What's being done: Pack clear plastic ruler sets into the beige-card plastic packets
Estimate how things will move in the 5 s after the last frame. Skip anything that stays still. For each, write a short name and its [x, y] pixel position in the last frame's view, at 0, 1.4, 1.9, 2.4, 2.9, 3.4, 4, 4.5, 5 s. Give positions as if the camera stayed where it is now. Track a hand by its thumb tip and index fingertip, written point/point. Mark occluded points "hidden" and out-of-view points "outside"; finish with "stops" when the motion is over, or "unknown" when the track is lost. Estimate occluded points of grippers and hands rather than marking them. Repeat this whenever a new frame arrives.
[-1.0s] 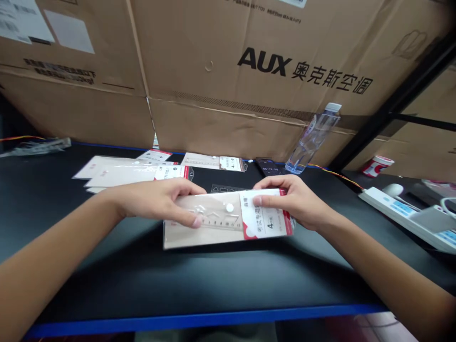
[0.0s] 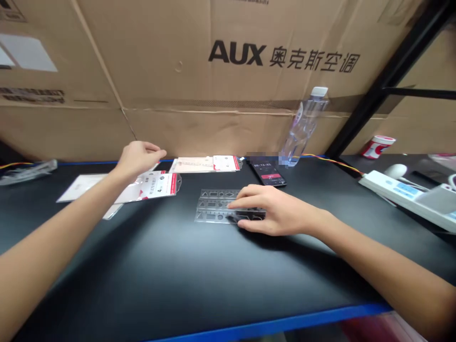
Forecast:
beige-card plastic packet: [132, 189] [154, 287] [136, 337] [155, 309] [171, 328] [165, 327] [153, 333] stops
clear plastic stencil ruler: [235, 218] [272, 261] [267, 258] [265, 254] [246, 197] [249, 192] [248, 196] [245, 201] [246, 202]
right hand: [244, 224]/[230, 213] [230, 242]/[224, 232] [227, 257]/[226, 248] [231, 248]/[229, 237] [243, 192]/[253, 187] [247, 185]/[257, 184] [244, 190]/[251, 189] [238, 196]/[249, 193] [236, 198]/[248, 191]

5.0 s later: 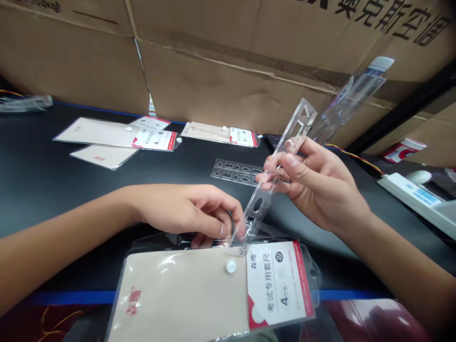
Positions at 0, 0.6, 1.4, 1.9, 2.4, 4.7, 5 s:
beige-card plastic packet: [215, 291] [213, 294] [213, 295] [211, 295] [208, 287] [190, 268] [208, 244]
clear plastic stencil ruler: [274, 174] [279, 168] [276, 174] [268, 188] [251, 217] [206, 217] [200, 220]
left hand: [238, 242]/[242, 243] [227, 255]/[240, 245] [225, 258]/[241, 249] [225, 258]/[242, 249] [235, 248]/[246, 242] [206, 228]/[219, 209] [205, 209]/[210, 207]
right hand: [289, 156]/[294, 156] [292, 153]/[303, 153] [292, 152]/[298, 153] [273, 172]/[279, 166] [261, 236]/[258, 221] [180, 225]/[135, 209] [277, 218]/[252, 185]

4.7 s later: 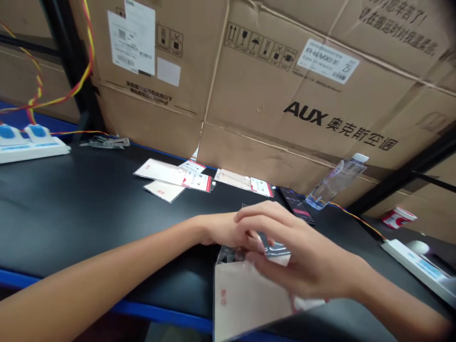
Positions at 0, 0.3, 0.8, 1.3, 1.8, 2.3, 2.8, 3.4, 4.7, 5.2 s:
beige-card plastic packet: [260, 290] [258, 277] [265, 265] [257, 242] [257, 242] [259, 238] [262, 235] [258, 248] [260, 222] [255, 176]
clear plastic stencil ruler: [267, 253] [251, 256] [259, 250] [254, 231] [255, 230] [256, 226] [259, 234] [254, 250] [257, 229] [253, 177]
left hand: [259, 263]/[265, 249] [268, 247]/[265, 246] [248, 241]/[239, 240] [246, 213]/[235, 216] [251, 212]/[239, 217] [255, 216]/[244, 218] [259, 240]/[247, 237] [253, 255]/[266, 246] [253, 214]/[251, 201] [234, 170]/[231, 168]
right hand: [260, 255]/[240, 240] [309, 263]/[284, 232] [300, 243]/[287, 231] [299, 243]/[284, 225] [297, 238]/[285, 224] [298, 233]/[287, 221] [302, 232]/[291, 220] [302, 243]/[288, 226] [304, 225]/[292, 211] [314, 212]/[308, 203]

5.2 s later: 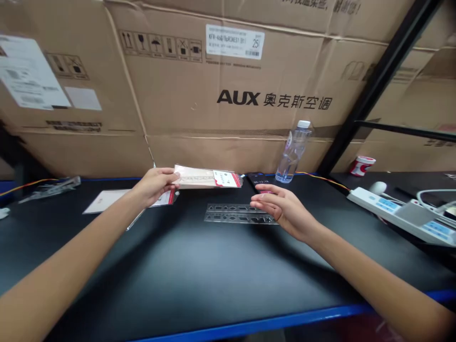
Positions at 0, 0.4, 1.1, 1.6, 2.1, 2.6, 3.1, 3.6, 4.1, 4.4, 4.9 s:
beige-card plastic packet: [205, 178] [211, 177] [215, 179] [213, 183] stops
beige-card plastic packet: [114, 199] [114, 199] [114, 199] [132, 200] [121, 220] [143, 254] [150, 247] [149, 250] [149, 262] [163, 273] [168, 272]
clear plastic stencil ruler: [204, 179] [210, 177] [213, 180] [212, 184] stops
clear plastic stencil ruler: [241, 219] [241, 217] [240, 225] [240, 234] [236, 255] [253, 264] [260, 271] [289, 292] [270, 284] [218, 290] [208, 199]
left hand: [185, 178]/[182, 177] [190, 172]/[188, 173] [197, 185]/[189, 182] [171, 200]/[169, 190] [169, 201]/[158, 191] [175, 247]/[192, 221] [178, 234]/[188, 211] [166, 230]/[181, 218] [168, 223]/[179, 216] [182, 237]/[185, 242] [189, 236]/[193, 231]
right hand: [258, 196]/[257, 188] [253, 220]/[246, 216] [251, 228]/[242, 226] [255, 241]/[241, 236] [227, 251]/[240, 254] [230, 252]/[221, 257] [228, 248]/[215, 237] [226, 251]/[239, 252] [233, 207]/[250, 231] [242, 194]/[251, 215] [240, 210]/[236, 204]

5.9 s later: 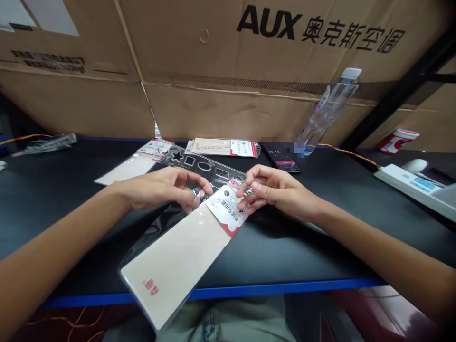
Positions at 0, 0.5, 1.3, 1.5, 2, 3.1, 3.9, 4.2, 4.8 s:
beige-card plastic packet: [191, 245] [185, 273] [184, 281] [183, 282] [186, 282] [187, 268] [182, 278] [177, 274] [179, 276]
clear plastic stencil ruler: [207, 166] [201, 177] [194, 211] [199, 209] [199, 223] [197, 292] [195, 308] [188, 300] [184, 304]
left hand: [203, 204]/[212, 196] [203, 227]/[221, 217] [204, 236]/[221, 231] [200, 238]/[220, 233] [202, 246]/[221, 235] [204, 231]/[226, 219] [208, 243]/[222, 225] [199, 241]/[220, 229] [204, 247]/[222, 232]
right hand: [254, 187]/[250, 185] [256, 189]/[252, 189] [251, 201]/[247, 205] [250, 200]/[250, 202] [250, 205]/[251, 208] [250, 261]/[239, 266] [242, 264]/[233, 264] [243, 263]/[233, 259] [242, 263]/[237, 262]

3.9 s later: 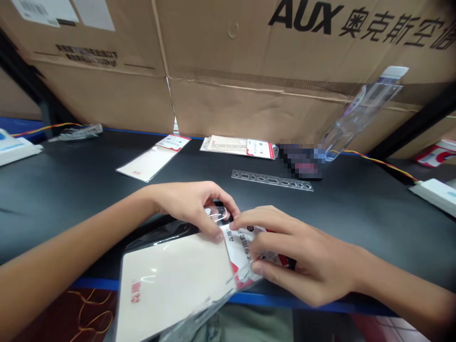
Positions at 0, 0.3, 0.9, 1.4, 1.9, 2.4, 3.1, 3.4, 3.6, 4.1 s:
beige-card plastic packet: [197, 276] [192, 270] [194, 272] [194, 288] [205, 298] [231, 304] [255, 296] [258, 297] [259, 298] [275, 281]
clear plastic stencil ruler: [210, 309] [203, 300] [199, 303] [214, 178] [262, 204] [278, 197] [273, 197] [273, 196] [273, 197] [280, 186]
left hand: [225, 242]/[238, 225] [214, 239]/[236, 229] [220, 245]/[238, 232] [234, 249]/[242, 231] [227, 277]/[243, 241] [231, 272]/[238, 250] [250, 265]/[245, 247] [248, 264]/[243, 248] [249, 265]/[242, 250] [252, 243]/[240, 239]
right hand: [262, 269]/[252, 268] [261, 268]/[251, 263] [262, 269]/[256, 267] [272, 196]/[266, 197] [301, 184]/[304, 178] [307, 169]/[313, 160] [304, 158]/[307, 161] [303, 156]/[309, 158] [301, 158]/[307, 159] [316, 142]/[319, 146]

